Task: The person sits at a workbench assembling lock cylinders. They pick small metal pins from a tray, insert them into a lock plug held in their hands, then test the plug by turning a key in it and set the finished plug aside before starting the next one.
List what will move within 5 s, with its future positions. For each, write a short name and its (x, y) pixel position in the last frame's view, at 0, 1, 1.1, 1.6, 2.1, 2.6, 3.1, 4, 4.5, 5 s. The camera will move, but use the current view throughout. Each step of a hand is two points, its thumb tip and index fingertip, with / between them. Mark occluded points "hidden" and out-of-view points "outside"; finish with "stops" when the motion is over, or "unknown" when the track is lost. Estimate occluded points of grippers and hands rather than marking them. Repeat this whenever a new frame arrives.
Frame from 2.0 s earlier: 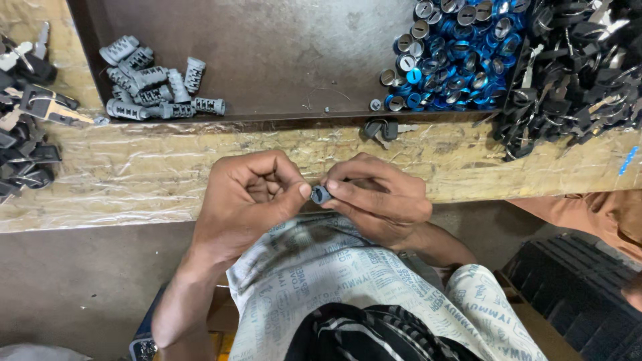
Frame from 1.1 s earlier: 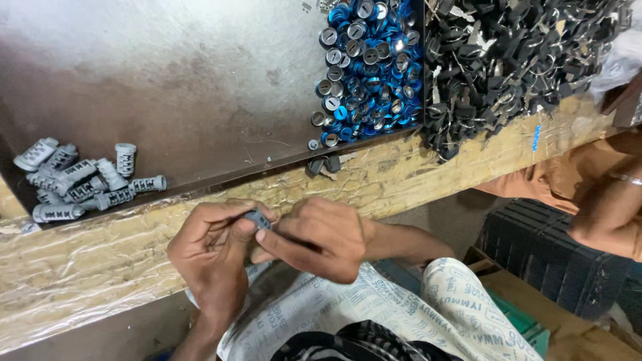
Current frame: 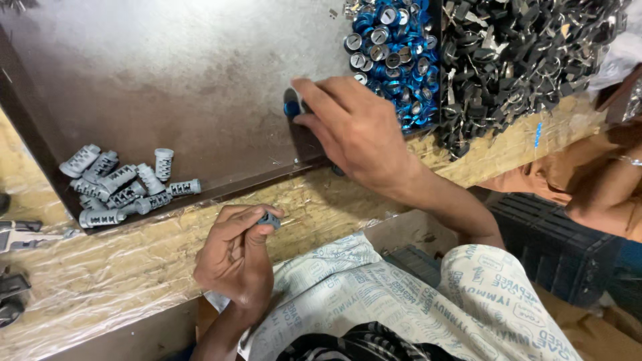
grey lock plug: (269, 220) (302, 227) (302, 230) (282, 252) (315, 245) (328, 251) (307, 232) (295, 229) (294, 233) (295, 219)
blue metal lock cap: (291, 108) (343, 194) (338, 209) (320, 214) (319, 240) (328, 249) (308, 231) (297, 226) (296, 229) (296, 216)
pair of black-headed keys on a ring: (348, 165) (348, 165) (348, 165) (348, 165) (348, 165) (348, 165) (338, 180) (343, 217) (332, 217) (321, 210)
left hand: (264, 219)/(258, 211) (289, 222)/(283, 215) (291, 224)/(285, 218) (272, 247)/(264, 243) (306, 245)/(303, 241) (341, 259)/(341, 242) (312, 230)/(308, 219) (300, 231)/(302, 217) (300, 226)/(291, 213) (289, 217)/(294, 209)
right hand: (309, 119)/(305, 90) (333, 206)/(346, 207) (321, 214)/(339, 219) (335, 222)/(330, 203) (326, 246)/(326, 232) (326, 262)/(334, 251) (358, 189)/(351, 164) (335, 224)/(341, 212) (328, 226)/(338, 219) (319, 221)/(327, 215)

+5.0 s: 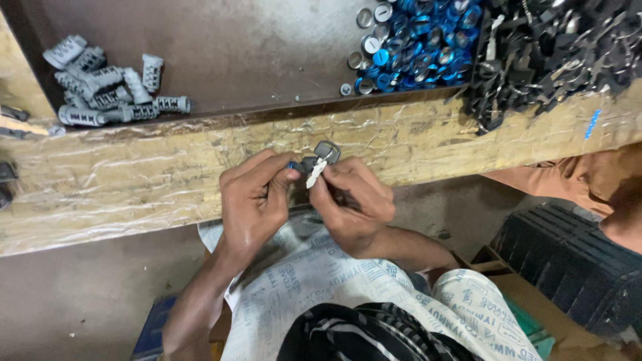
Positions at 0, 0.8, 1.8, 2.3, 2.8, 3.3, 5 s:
left hand: (288, 168)/(295, 160) (288, 166)/(291, 165) (271, 163)/(262, 147) (262, 184)/(275, 180) (248, 152)/(251, 150) (252, 159)/(253, 160) (270, 148)/(274, 153)
right hand: (318, 176)/(327, 171) (309, 177)/(317, 168) outside (268, 182)/(256, 174) outside outside unknown

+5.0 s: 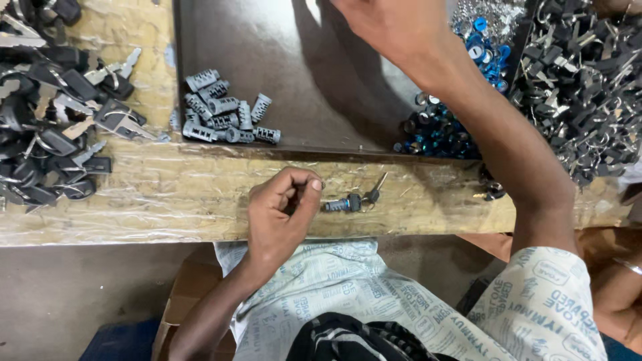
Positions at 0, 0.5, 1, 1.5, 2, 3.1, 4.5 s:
grey lock plug: (266, 134) (266, 134) (266, 134) hidden hidden hidden (345, 201)
left hand: (319, 183)/(320, 188) (326, 193)/(322, 194) (324, 189)/(321, 190) (326, 191)/(336, 194) (324, 196)/(335, 196) (282, 189)/(285, 192) (329, 199)/(322, 202)

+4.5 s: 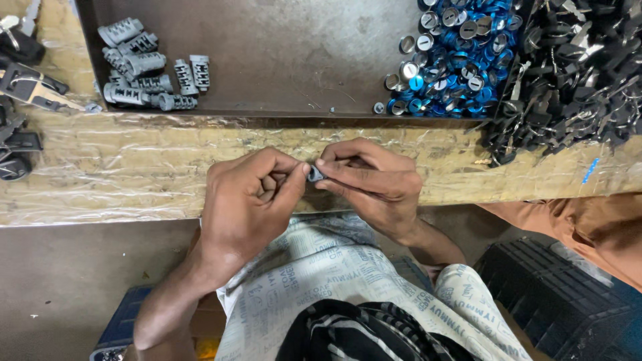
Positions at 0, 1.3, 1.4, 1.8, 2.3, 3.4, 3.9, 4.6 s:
grey lock plug: (308, 178) (308, 178) (308, 178) (308, 178) (308, 178) hidden (362, 156) (290, 139)
blue metal lock cap: (320, 176) (320, 176) (320, 176) (320, 176) (320, 176) hidden (361, 154) (291, 138)
pair of black-headed keys on a ring: (347, 167) (347, 167) (347, 167) (347, 167) (347, 167) (347, 167) (371, 169) (302, 154)
grey lock plug: (314, 173) (275, 164) (274, 162) (272, 159) (290, 160) (310, 173) (277, 167) (268, 175)
blue metal lock cap: hidden (338, 78) (351, 73) (357, 47) (353, 116) (314, 169) (280, 163) (271, 173)
left hand: (302, 171)/(295, 175) (278, 168)/(272, 159) (279, 167)/(273, 159) (276, 162)/(272, 154) (291, 165)/(288, 158) (317, 173)/(319, 160) (281, 162)/(287, 155) (276, 180)/(280, 159)
right hand: (322, 184)/(321, 162) (347, 82)/(352, 66) (359, 76)/(366, 64) (383, 49)/(390, 43) (355, 116)/(358, 111) (357, 191)/(347, 173) (369, 178)/(374, 153) (305, 173)/(319, 159)

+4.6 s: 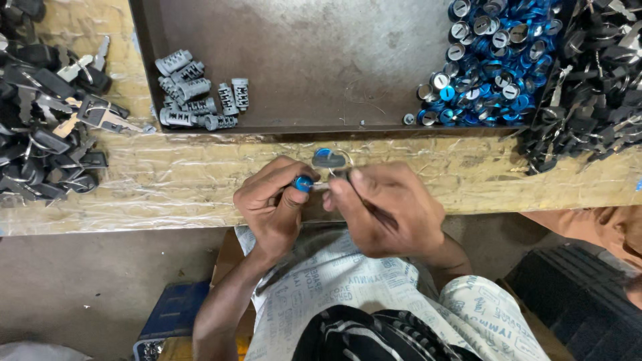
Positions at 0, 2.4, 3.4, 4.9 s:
left hand: (308, 190)/(311, 169) (340, 178)/(340, 175) (315, 165)/(315, 159) (357, 180)/(355, 177)
right hand: (336, 184)/(350, 171) outside outside (379, 178)/(374, 179)

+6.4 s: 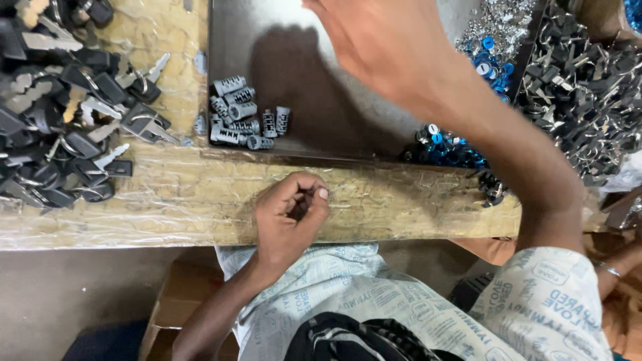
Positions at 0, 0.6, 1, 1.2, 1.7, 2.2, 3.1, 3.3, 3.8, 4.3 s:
grey lock plug: (282, 120) (282, 120) (282, 120) (282, 120) (282, 120) (318, 119) (370, 117) (380, 128) (394, 212) (389, 215)
grey lock plug: (269, 123) (269, 123) (269, 123) (269, 123) (269, 123) (295, 146) (300, 144) stops
left hand: (324, 192)/(322, 196) (341, 203)/(349, 197) (336, 208)/(345, 202) (341, 209)/(347, 201) (333, 204)/(338, 198) (324, 195)/(324, 195) (306, 178)/(313, 186) (308, 179)/(316, 187) (370, 206)/(370, 214) (373, 207)/(367, 215)

